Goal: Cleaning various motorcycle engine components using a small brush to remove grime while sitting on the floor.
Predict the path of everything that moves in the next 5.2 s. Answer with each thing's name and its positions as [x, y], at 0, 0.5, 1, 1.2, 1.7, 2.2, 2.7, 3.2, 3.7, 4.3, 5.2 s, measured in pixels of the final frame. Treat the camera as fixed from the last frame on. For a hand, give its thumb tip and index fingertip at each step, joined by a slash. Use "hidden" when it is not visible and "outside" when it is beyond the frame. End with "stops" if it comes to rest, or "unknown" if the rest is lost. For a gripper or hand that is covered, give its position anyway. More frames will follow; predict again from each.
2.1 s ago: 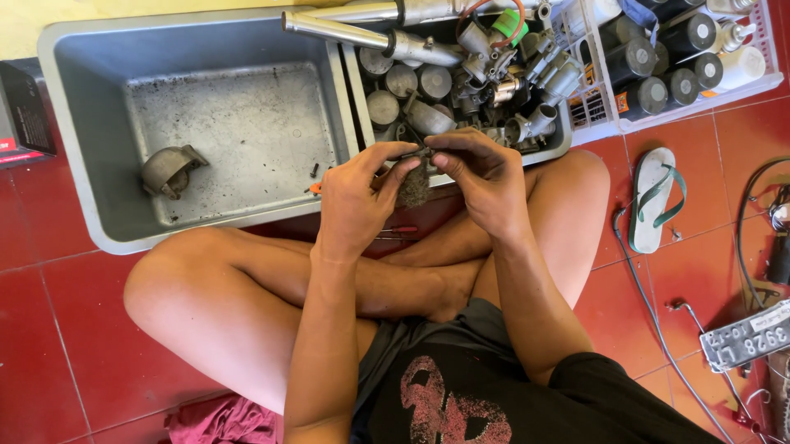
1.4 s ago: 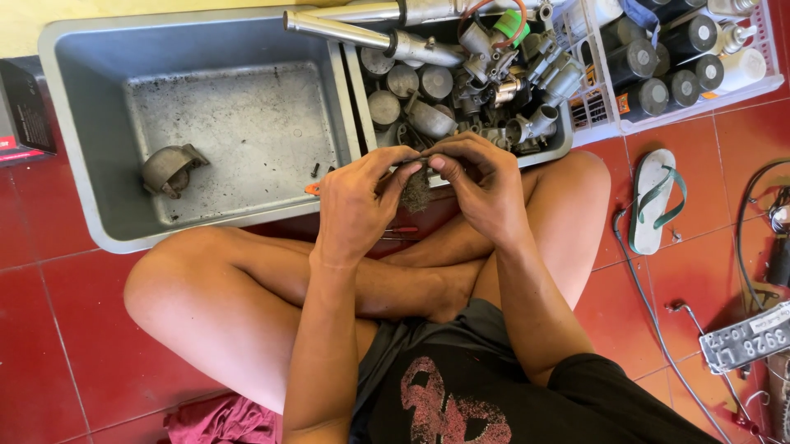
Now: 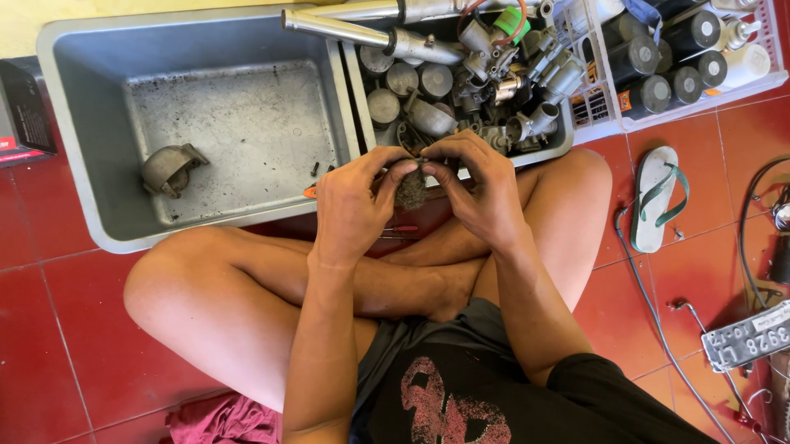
orange-handled brush: [407, 190] [410, 191] [409, 190] [413, 193] [416, 198] [414, 197] [413, 199] [414, 198] stops
right hand: [424, 161]/[425, 154] [427, 170]/[428, 159] [425, 165]/[428, 154] [429, 159]/[429, 150] [429, 167]/[430, 158] [430, 165]/[429, 156] [438, 161]/[434, 165] [433, 162]/[430, 163] [432, 170]/[429, 167] [433, 161]/[436, 164] [432, 160]/[436, 170]

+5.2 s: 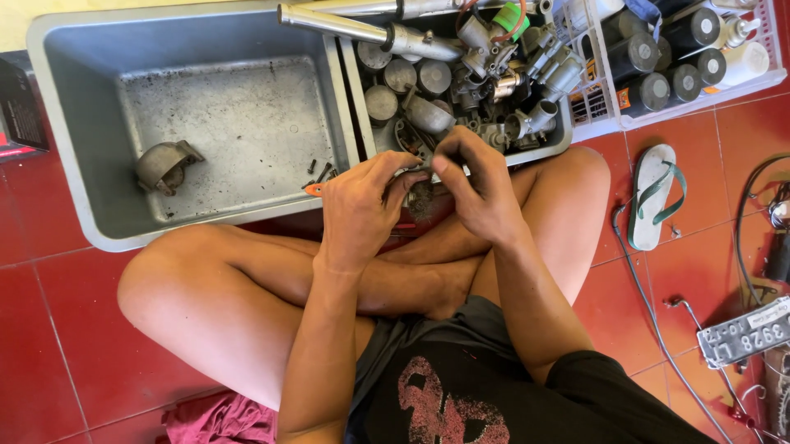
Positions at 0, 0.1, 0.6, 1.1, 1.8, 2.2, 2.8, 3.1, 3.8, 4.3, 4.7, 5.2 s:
left hand: [418, 171]/[417, 165] [418, 172]/[416, 166] [414, 164]/[416, 156] [420, 165]/[420, 157] [423, 169]/[424, 157] [422, 169]/[424, 159] [423, 170]/[426, 161] [426, 171]/[429, 160] stops
right hand: [432, 157]/[436, 168] [439, 147]/[443, 174] [441, 150]/[434, 157] [441, 156]/[438, 160] [452, 149]/[449, 177] [441, 163]/[445, 163] [443, 159]/[442, 165] [437, 168]/[443, 164] stops

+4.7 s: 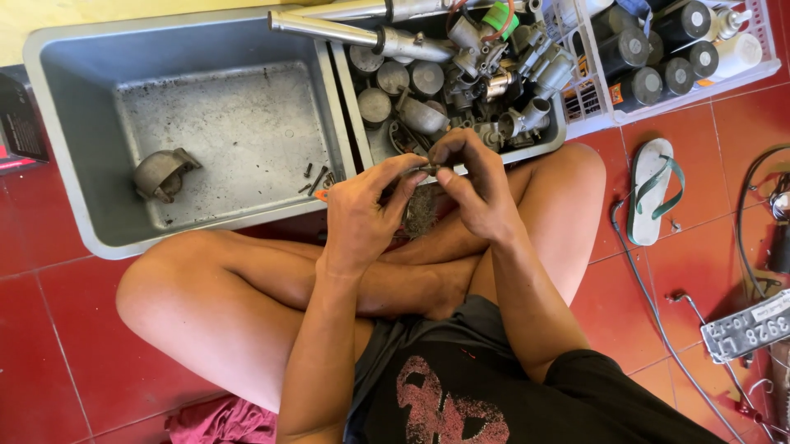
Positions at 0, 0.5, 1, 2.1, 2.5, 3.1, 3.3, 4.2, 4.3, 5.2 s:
orange-handled brush: [417, 210] [416, 210] [417, 210] [417, 208] [417, 209] [416, 209] [416, 208] [367, 173] [369, 166] [357, 110]
small metal screw: [430, 168] [427, 167] [427, 166] [427, 166] [428, 166] [426, 167] [428, 166] [478, 130] [489, 126] [505, 122]
grey carburetor body with round cap: [422, 117] [422, 117] [422, 117] [422, 117] [422, 117] [422, 117] [422, 117] [422, 117] [422, 117] [453, 94]
left hand: [419, 172]/[427, 155] [417, 172]/[428, 157] [416, 172]/[426, 156] [417, 171]/[427, 157] [415, 173]/[426, 158] [415, 172]/[425, 159] [416, 171]/[424, 156] [343, 140]/[355, 121] [338, 128]/[372, 125] [446, 123]/[426, 89]
right hand: [438, 166]/[437, 162] [434, 169]/[433, 170] [438, 160]/[434, 173] [443, 153]/[434, 175] [437, 162]/[435, 161] [435, 162]/[429, 166] [437, 160]/[429, 165] [481, 133]/[483, 130] [490, 131]/[496, 128] [510, 125]/[511, 117]

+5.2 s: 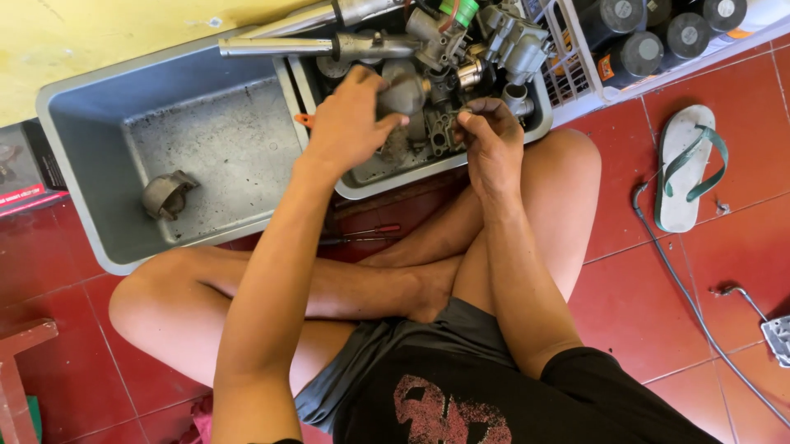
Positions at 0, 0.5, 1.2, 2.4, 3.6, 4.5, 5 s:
orange-handled brush: [309, 121] [269, 226] [247, 253] [271, 250] [271, 253] [278, 248] [279, 248]
small metal screw: [463, 112] [414, 135] [307, 199] [301, 203] [324, 199] stops
grey carburetor body with round cap: [400, 91] [278, 154] [222, 190] [241, 193] [252, 199] [259, 194] [259, 193]
left hand: [401, 121]/[379, 88] [222, 165]/[292, 154] [191, 206]/[206, 159] [238, 215]/[222, 162] [249, 208]/[228, 162] [253, 195]/[241, 153] [255, 196]/[238, 148]
right hand: [468, 115]/[471, 106] [409, 143]/[417, 129] [309, 208]/[314, 195] [301, 196]/[310, 218] [328, 182]/[332, 188] [319, 208]/[324, 201] [323, 198]/[333, 194]

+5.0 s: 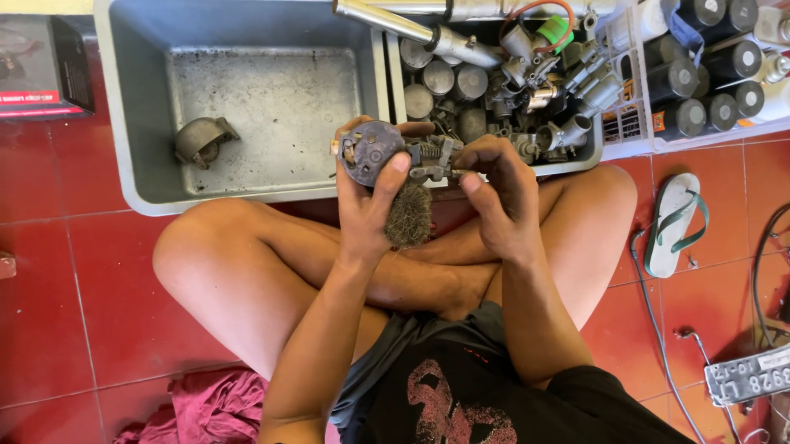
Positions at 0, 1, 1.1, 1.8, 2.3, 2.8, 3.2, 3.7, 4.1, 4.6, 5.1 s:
orange-handled brush: [407, 213] [413, 216] [414, 216] [413, 217] [413, 217] [415, 217] [415, 217] [416, 219] [416, 219] [410, 216] [379, 176]
grey carburetor body with round cap: [388, 154] [393, 158] [396, 158] [395, 159] [394, 159] [395, 159] [397, 159] [398, 161] [398, 161] [391, 159] [336, 133]
left hand: [421, 152]/[377, 102] [410, 162]/[385, 120] [412, 163]/[385, 120] [410, 163]/[384, 122] [412, 165]/[386, 124] [414, 164]/[386, 122] [418, 164]/[388, 121] [419, 164]/[390, 123] [417, 166]/[390, 125] [418, 162]/[381, 117] [339, 145]/[337, 122]
right hand: [467, 172]/[462, 171] [474, 163]/[455, 185] [455, 179]/[462, 172] [477, 163]/[454, 185] [472, 164]/[455, 192] [470, 163]/[457, 193] [462, 176]/[459, 180] [461, 183]/[462, 178] [471, 165]/[454, 194] [454, 177]/[449, 190] [372, 225]/[383, 161]

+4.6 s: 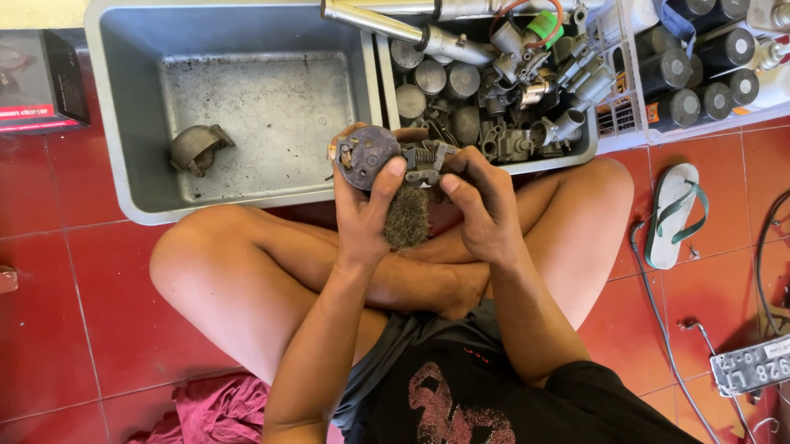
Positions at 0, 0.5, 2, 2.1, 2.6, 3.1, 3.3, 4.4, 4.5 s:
orange-handled brush: [405, 216] [374, 177] [438, 133] outside [487, 142] [438, 122] [506, 65] [474, 99] [434, 138]
grey carburetor body with round cap: [384, 159] [330, 134] [374, 134] [384, 125] [406, 122] [383, 124] [382, 119] [394, 122] [396, 124]
left hand: [410, 162]/[374, 117] [332, 147]/[332, 124] [410, 142]/[352, 116] [410, 143]/[358, 111] [432, 133]/[388, 97] [414, 130]/[380, 89] [399, 130]/[361, 92] [412, 135]/[382, 80] [416, 142]/[385, 87]
right hand: [448, 177]/[444, 189] [368, 225]/[377, 162] [460, 157]/[454, 139] [555, 34]/[555, 5] [503, 157]/[490, 147] [454, 149]/[456, 121] [509, 101]/[515, 77] [490, 137]/[485, 117] [460, 175]/[456, 148]

